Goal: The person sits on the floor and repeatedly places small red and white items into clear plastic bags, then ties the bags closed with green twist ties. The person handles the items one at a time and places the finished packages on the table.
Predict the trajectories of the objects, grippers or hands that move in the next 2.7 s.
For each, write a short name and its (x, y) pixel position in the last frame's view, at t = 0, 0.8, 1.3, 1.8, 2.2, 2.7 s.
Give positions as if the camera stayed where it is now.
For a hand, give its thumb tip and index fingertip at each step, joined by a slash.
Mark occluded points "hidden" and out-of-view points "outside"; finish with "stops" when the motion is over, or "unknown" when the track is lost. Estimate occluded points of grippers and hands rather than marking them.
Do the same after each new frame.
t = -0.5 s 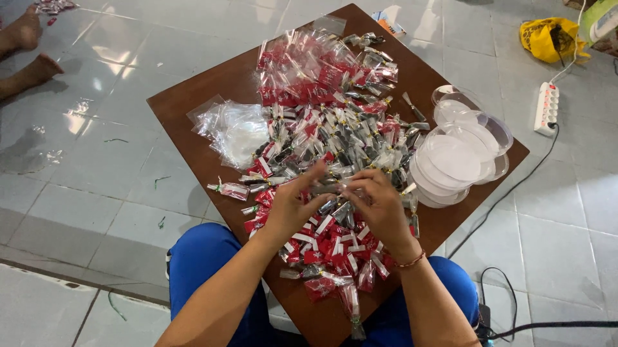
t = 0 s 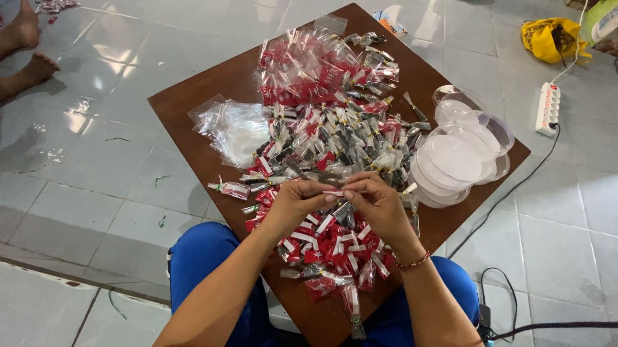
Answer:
small clear plastic bag with red label: (331, 190) (330, 194) (333, 191) (317, 166) stops
left hand: (333, 198)/(333, 186) (334, 202)/(333, 188) (333, 193)/(335, 184) (304, 167)/(307, 164) stops
right hand: (345, 192)/(343, 191) (341, 197)/(339, 197) (341, 195)/(339, 187) (318, 235)/(314, 205) (317, 219)/(321, 205) (321, 218)/(314, 207)

